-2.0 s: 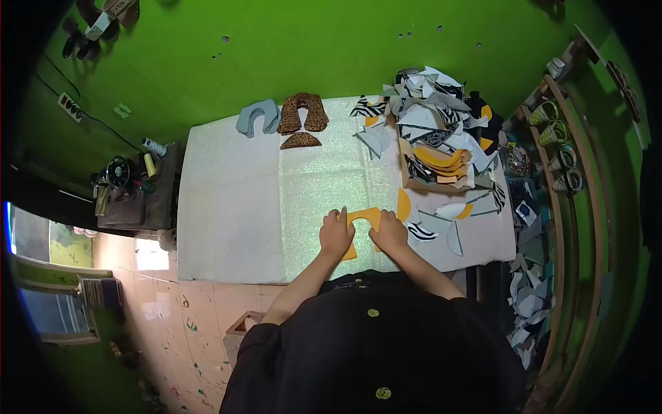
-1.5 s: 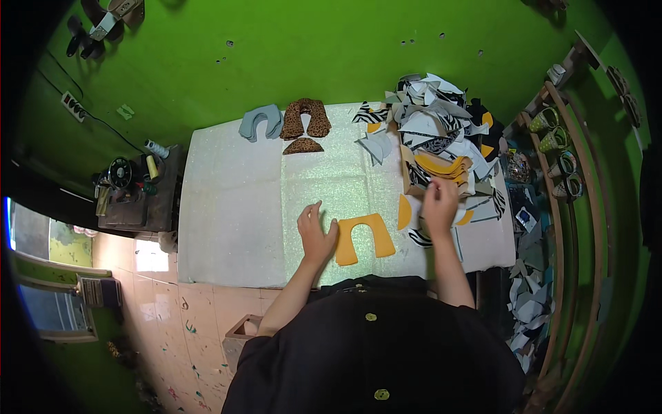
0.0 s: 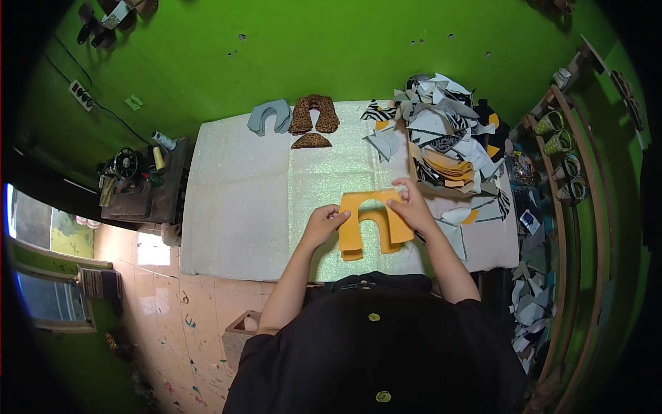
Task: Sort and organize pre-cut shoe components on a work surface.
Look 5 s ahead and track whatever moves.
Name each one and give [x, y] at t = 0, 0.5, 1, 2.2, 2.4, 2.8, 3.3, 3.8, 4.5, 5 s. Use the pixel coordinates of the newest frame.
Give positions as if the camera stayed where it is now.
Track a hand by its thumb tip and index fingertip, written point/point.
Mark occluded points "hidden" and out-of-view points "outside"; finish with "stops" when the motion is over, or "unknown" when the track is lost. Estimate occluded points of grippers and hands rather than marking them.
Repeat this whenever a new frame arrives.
yellow U-shaped shoe piece: [370, 195] [367, 214] [366, 216] [367, 216] [367, 216] [367, 216] hidden hidden hidden hidden
yellow U-shaped shoe piece: hidden hidden hidden [444, 163] [444, 163] [447, 135] [367, 210] [368, 215] stops
left hand: [349, 214]/[349, 217] [348, 228]/[344, 240] [353, 231]/[336, 223] [350, 214]/[343, 200] [354, 213]/[349, 200] [350, 199]/[343, 183] [359, 232]/[358, 217] [356, 227]/[347, 219] [352, 231]/[337, 212] [359, 235]/[350, 213]
right hand: [388, 203]/[392, 186] [385, 224]/[390, 213] [380, 231]/[395, 210] [463, 169]/[460, 163] [463, 161]/[460, 160] [470, 136]/[465, 138] [380, 214]/[380, 195] [380, 224]/[387, 211] [378, 225]/[384, 210] [377, 233]/[385, 212]

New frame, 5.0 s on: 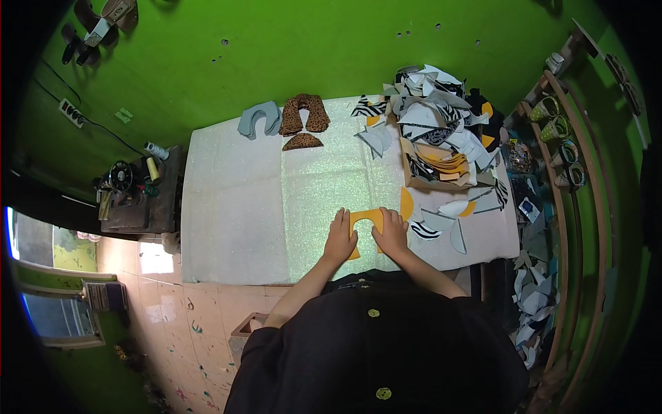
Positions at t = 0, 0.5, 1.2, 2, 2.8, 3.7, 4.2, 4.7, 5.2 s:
yellow U-shaped shoe piece: hidden hidden [438, 160] [385, 197] [365, 213] [366, 213] [356, 213] stops
left hand: [356, 233]/[346, 211] [353, 225]/[340, 203] [328, 201]/[325, 190] [358, 216]/[342, 178] [344, 229]/[342, 239] [354, 233]/[338, 218] [345, 235]/[333, 208] [347, 229]/[341, 205] [347, 243]/[327, 214]
right hand: [374, 230]/[382, 209] [392, 198]/[400, 182] [452, 164]/[453, 162] [401, 207]/[396, 200] [389, 220]/[392, 210] [380, 230]/[395, 215] [367, 236]/[378, 222] [361, 226]/[362, 211] [367, 244]/[378, 214]

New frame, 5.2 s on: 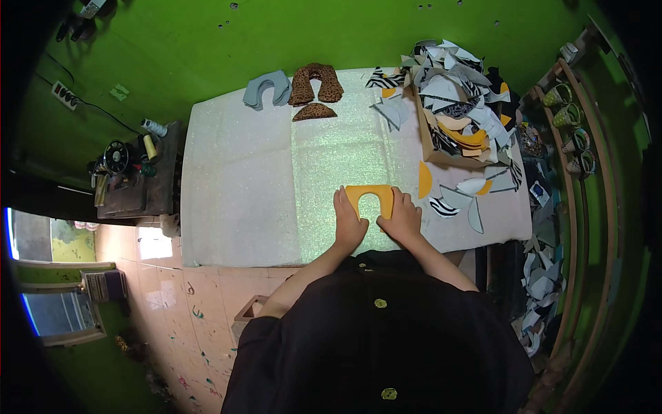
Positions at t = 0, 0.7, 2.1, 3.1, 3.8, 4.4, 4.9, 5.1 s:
yellow U-shaped shoe piece: hidden hidden [507, 110] [396, 181] [376, 190] [381, 190] [395, 193] [395, 193]
left hand: [362, 220]/[341, 189] [352, 230]/[354, 207] [374, 191]/[370, 171] [358, 184]/[345, 169] [350, 206]/[339, 197] [358, 209]/[355, 191] [365, 208]/[365, 199] [367, 203]/[369, 195]
right hand: [383, 221]/[395, 189] [396, 217]/[403, 195] [493, 125]/[493, 124] [403, 192]/[405, 192] [386, 199]/[394, 206] [387, 204]/[388, 198] [471, 140]/[470, 135] [472, 147]/[474, 147]

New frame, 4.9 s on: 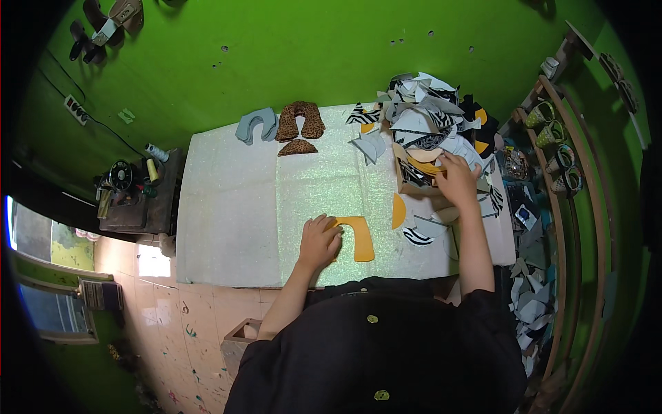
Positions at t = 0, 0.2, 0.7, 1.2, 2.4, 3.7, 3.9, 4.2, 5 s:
yellow U-shaped shoe piece: [426, 166] [430, 168] [452, 121] [441, 137] [343, 221] [346, 221] [346, 221] [346, 221] hidden
yellow U-shaped shoe piece: hidden hidden hidden hidden [442, 172] [443, 172] [448, 175] [369, 208] [343, 227]
left hand: [339, 238]/[340, 229] [341, 233]/[342, 225] [352, 220]/[354, 214] [353, 208]/[353, 197] [325, 234]/[322, 236] [329, 218]/[321, 206] [331, 216]/[322, 201] [348, 231]/[336, 197] [332, 239]/[337, 224]
right hand: [441, 170]/[440, 165] [445, 177]/[447, 177] [464, 138]/[460, 141] [454, 132]/[447, 125] [362, 232]/[365, 225] [440, 201]/[443, 186] [432, 201]/[432, 191] [381, 240]/[377, 238] [356, 234]/[347, 235]

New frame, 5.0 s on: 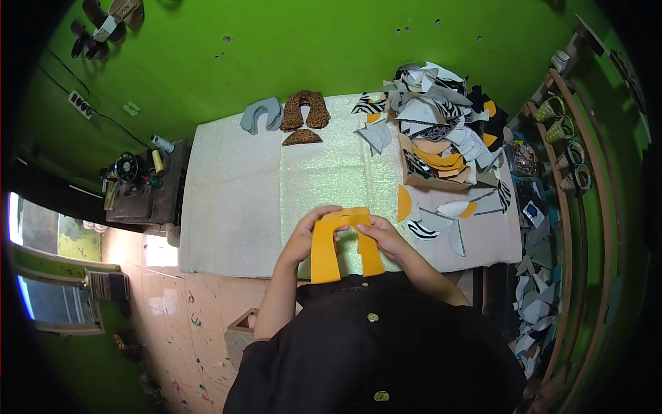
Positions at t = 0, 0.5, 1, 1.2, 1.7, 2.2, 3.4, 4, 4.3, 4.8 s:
yellow U-shaped shoe piece: hidden hidden hidden [437, 162] [432, 160] [434, 150] [345, 211] stops
left hand: [333, 230]/[340, 215] [331, 222]/[325, 212] [329, 225]/[321, 218] [331, 224]/[324, 212] [334, 220]/[332, 208] [330, 209]/[328, 196] [337, 222]/[325, 210] [341, 231]/[332, 206] [345, 220]/[346, 205] [346, 217]/[349, 209]
right hand: [359, 225]/[349, 227] [361, 217]/[367, 202] [359, 221]/[364, 207] [358, 224]/[362, 210] [451, 168]/[450, 157] [450, 150]/[450, 144] [366, 220]/[375, 204] [362, 232]/[374, 207] [360, 226]/[366, 208] [360, 222]/[365, 210]

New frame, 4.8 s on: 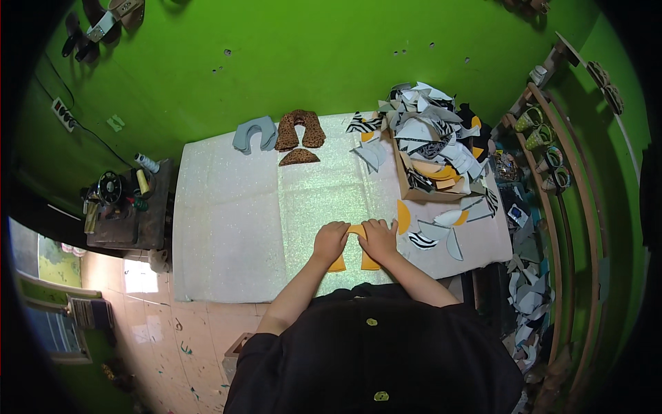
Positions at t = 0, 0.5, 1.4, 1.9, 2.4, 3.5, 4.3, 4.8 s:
yellow U-shaped shoe piece: [437, 174] [437, 174] [454, 148] [392, 191] [356, 222] [350, 229] stops
left hand: [347, 235]/[349, 226] [350, 236]/[348, 223] [348, 215]/[348, 210] [366, 209]/[357, 180] [348, 235]/[346, 215] [348, 236]/[343, 225] [341, 261]/[328, 249] [349, 254]/[321, 231]
right hand: [361, 238]/[364, 226] [386, 209]/[386, 197] [465, 157]/[464, 150] [407, 198]/[411, 178] [361, 237]/[368, 209] [356, 235]/[355, 226] [369, 256]/[379, 242] [360, 253]/[381, 227]

